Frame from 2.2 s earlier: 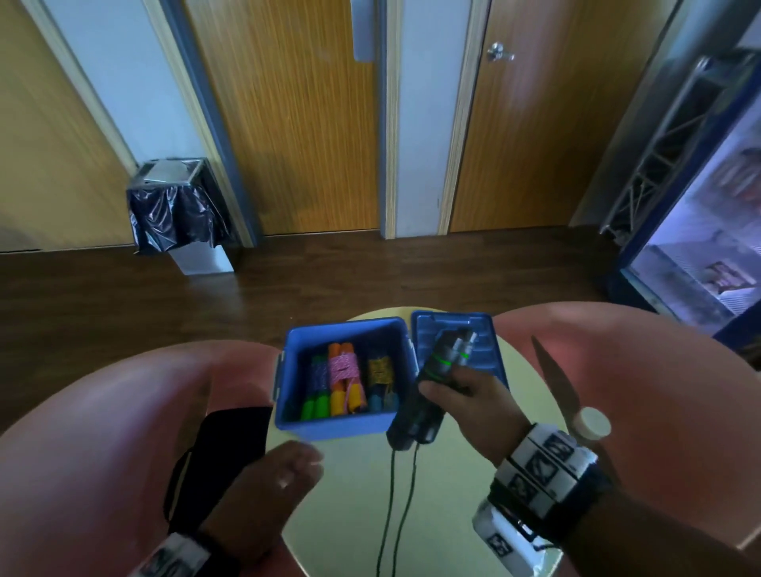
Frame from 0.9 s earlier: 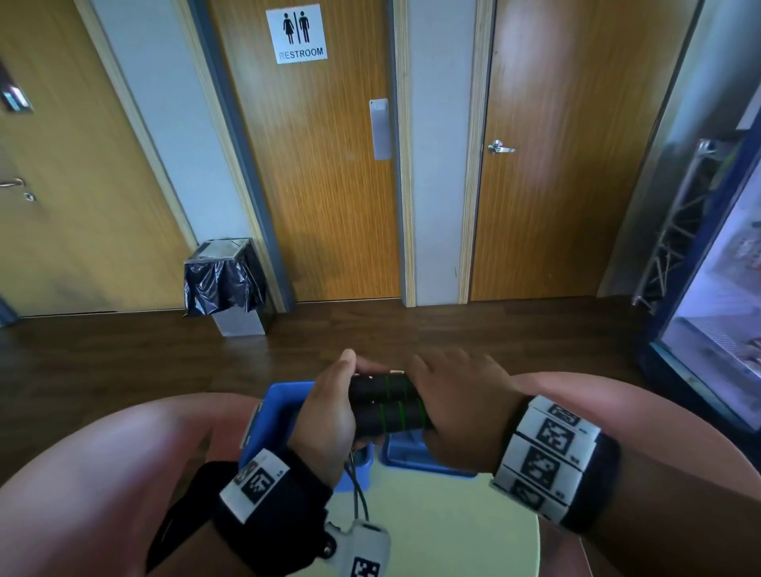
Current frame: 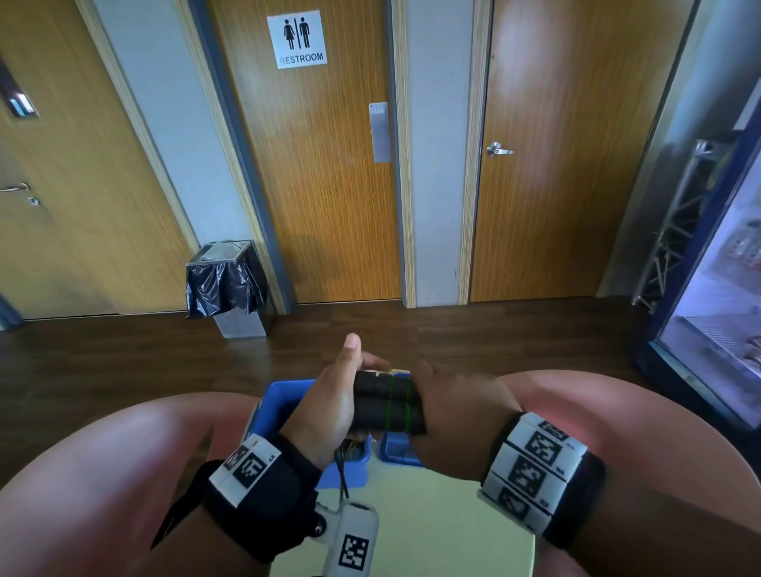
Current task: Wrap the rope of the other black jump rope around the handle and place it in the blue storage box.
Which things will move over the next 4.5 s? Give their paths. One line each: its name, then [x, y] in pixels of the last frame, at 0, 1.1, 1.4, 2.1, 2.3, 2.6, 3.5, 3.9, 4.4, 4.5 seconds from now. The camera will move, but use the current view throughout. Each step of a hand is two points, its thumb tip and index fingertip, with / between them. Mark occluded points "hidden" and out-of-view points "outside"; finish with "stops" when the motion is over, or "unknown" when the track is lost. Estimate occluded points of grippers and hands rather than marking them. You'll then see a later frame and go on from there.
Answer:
black jump rope with green-striped handles: [398, 402] [489, 378] [482, 377] [492, 365] [494, 363] [474, 379] [413, 396] [436, 441] [419, 500] [422, 505]
left hand: [354, 336]/[392, 373] [449, 428]/[437, 475] [448, 436]/[434, 481] [483, 426]/[467, 391] [478, 432]/[488, 382] [454, 434]/[453, 417] [383, 379]/[387, 418] [403, 382]/[389, 425] [412, 439]/[384, 445] [420, 439]/[385, 452]
right hand: [409, 415]/[414, 386] [484, 371]/[459, 355] [478, 375]/[450, 352] [460, 373]/[459, 359] [455, 373]/[441, 357] [434, 374]/[422, 383] [418, 428]/[418, 417] [416, 458]/[400, 442] [439, 541]/[432, 521] [444, 525]/[437, 509]

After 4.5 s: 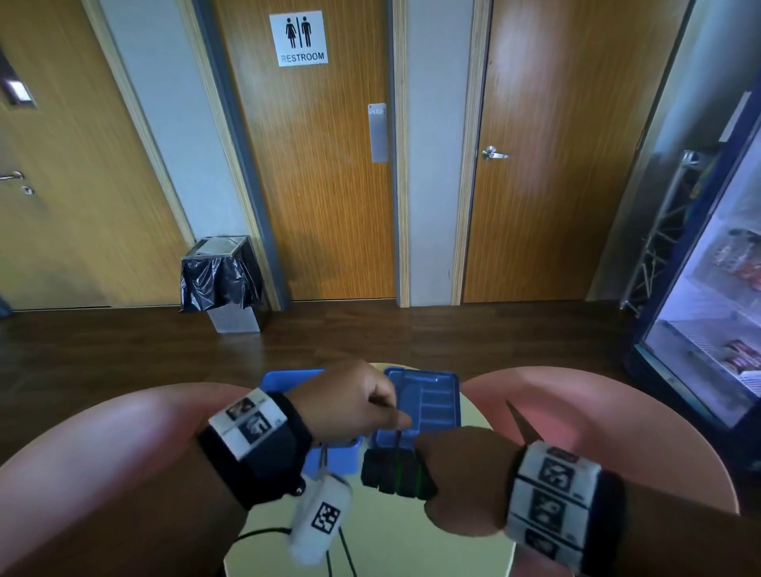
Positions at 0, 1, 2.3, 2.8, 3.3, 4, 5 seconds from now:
black jump rope with green-striped handles: [410, 476] [417, 365] [389, 435] [279, 425] [179, 417] [287, 428] [440, 430]
left hand: [409, 416]/[377, 427] [387, 377]/[403, 405] [351, 394]/[330, 424] unknown
right hand: [430, 494]/[424, 481] [423, 378]/[433, 356] [372, 443]/[350, 429] unknown

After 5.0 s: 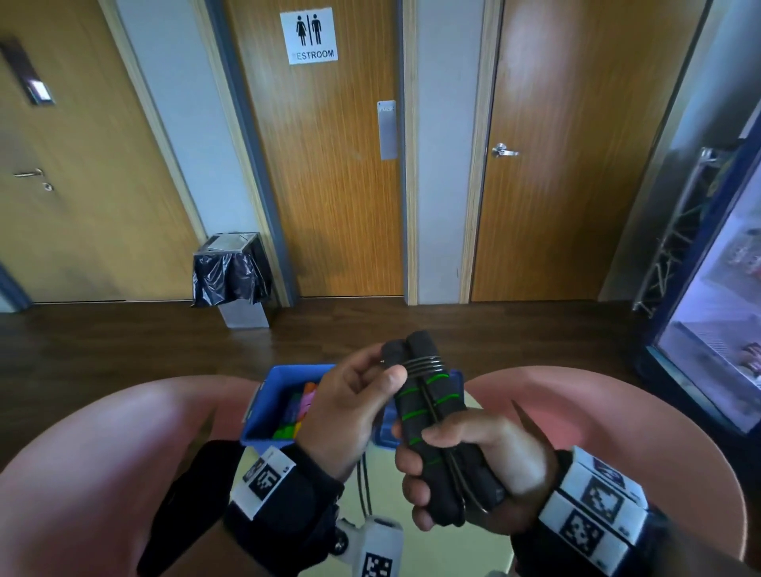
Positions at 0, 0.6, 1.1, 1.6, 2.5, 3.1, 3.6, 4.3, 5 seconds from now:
black jump rope with green-striped handles: [436, 424] [260, 380] [189, 393] [137, 403] [193, 385] [229, 401] [382, 390] [442, 386] [457, 412]
left hand: [406, 371]/[409, 355] [245, 339]/[268, 322] [180, 352]/[207, 323] [102, 342]/[203, 339] [174, 362]/[191, 339] [213, 369]/[243, 336] [346, 356]/[340, 398] [425, 348]/[432, 361] [427, 380]/[415, 412]
right hand: [415, 436]/[388, 428] [217, 412]/[235, 382] [154, 444]/[164, 418] [107, 405]/[81, 392] [186, 428]/[218, 397] [200, 457]/[197, 433] [379, 449]/[364, 426] [439, 392]/[437, 395] [465, 463]/[432, 433]

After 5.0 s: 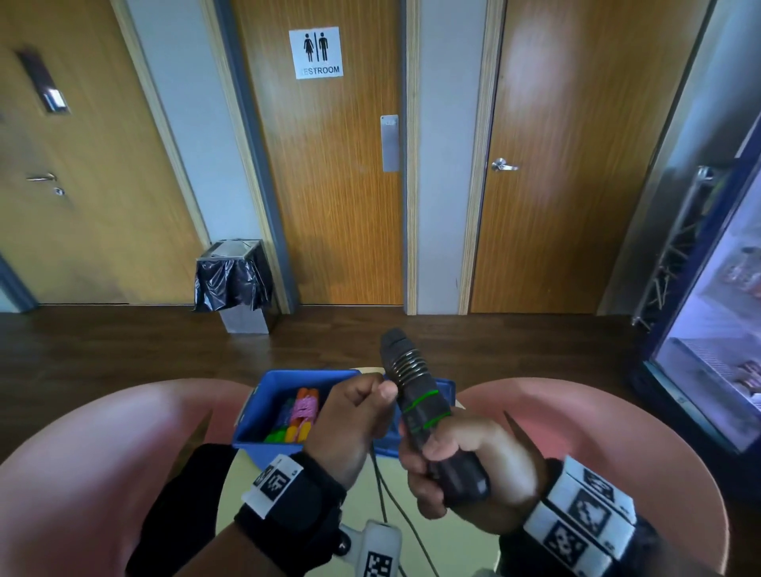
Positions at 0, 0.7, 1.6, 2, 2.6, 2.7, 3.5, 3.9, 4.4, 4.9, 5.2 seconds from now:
black jump rope with green-striped handles: [429, 414] [370, 389] [209, 373] [190, 361] [145, 377] [141, 376] [183, 366] [159, 368] [124, 377] [156, 381] [235, 368]
left hand: [401, 383]/[394, 415] [364, 359]/[369, 384] [177, 354]/[213, 375] [174, 326]/[216, 342] [116, 352]/[172, 360] [107, 352]/[162, 355] [178, 345]/[179, 363] [127, 355]/[153, 386] [98, 369]/[134, 403] [144, 368]/[180, 366] [216, 347]/[247, 346]
right hand: [430, 460]/[405, 434] [345, 445]/[384, 393] [182, 394]/[179, 388] [136, 384]/[196, 365] [98, 422]/[114, 404] [91, 416]/[120, 396] [131, 412]/[168, 379] [121, 406]/[135, 384] [68, 410]/[90, 398] [111, 418]/[131, 422] [199, 387]/[212, 393]

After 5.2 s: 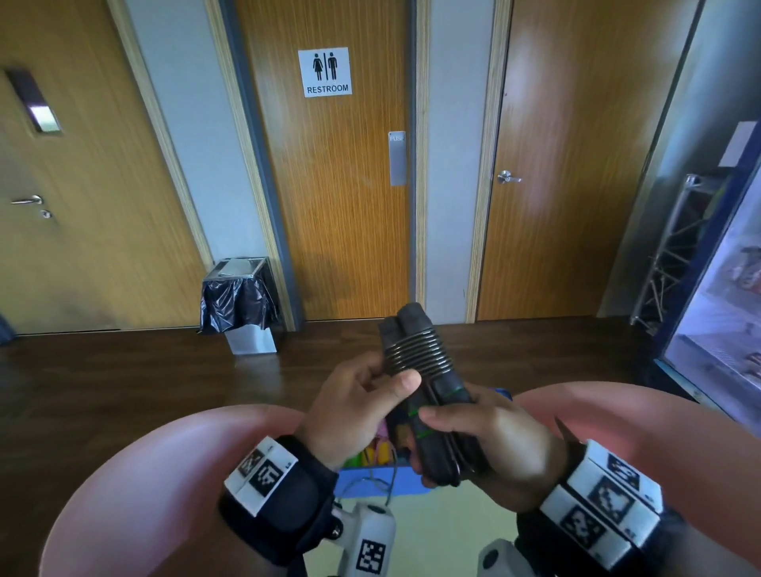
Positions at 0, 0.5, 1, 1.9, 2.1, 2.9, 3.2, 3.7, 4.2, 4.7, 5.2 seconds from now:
black jump rope with green-striped handles: [429, 393] [596, 367] [628, 371] [514, 371] [456, 364] [324, 356] [324, 370] [309, 370] [315, 371] [306, 352] [311, 343]
left hand: [414, 372]/[419, 369] [562, 367]/[546, 393] [567, 359]/[522, 383] [462, 361]/[445, 408] [413, 363]/[401, 413] [310, 342]/[333, 333] [319, 356]/[326, 340] [300, 362]/[308, 342] [304, 352]/[315, 339] [295, 325]/[293, 323] [291, 309]/[300, 323]
right hand: [414, 415]/[403, 420] [611, 368]/[558, 385] [668, 384]/[598, 400] [517, 385]/[482, 392] [450, 381]/[417, 387] [306, 371]/[298, 400] [301, 403]/[308, 401] [291, 390]/[284, 398] [304, 386]/[297, 402] [324, 373]/[345, 379] [334, 354]/[353, 374]

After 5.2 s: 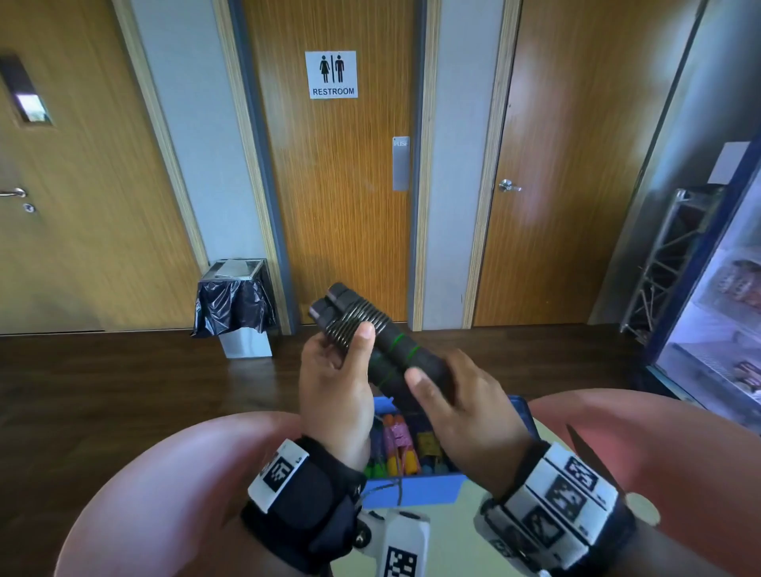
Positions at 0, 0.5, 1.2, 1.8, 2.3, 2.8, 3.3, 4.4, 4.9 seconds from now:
black jump rope with green-striped handles: [386, 352] [381, 362] [476, 350] [618, 337] [647, 339] [665, 353] [663, 376] [534, 342] [460, 358]
left hand: [368, 317]/[367, 331] [368, 330]/[372, 342] [458, 340]/[463, 358] [629, 335]/[580, 344] [662, 329]/[616, 336] [681, 361]/[641, 389] [659, 374]/[642, 419] [534, 341]/[521, 356] [427, 366]/[412, 395]
right hand: [419, 365]/[427, 385] [417, 366]/[405, 401] [465, 391]/[471, 384] [682, 368]/[623, 378] [665, 394]/[622, 361] [662, 392]/[647, 366] [697, 423]/[655, 409] [525, 388]/[526, 376] [463, 409]/[453, 392]

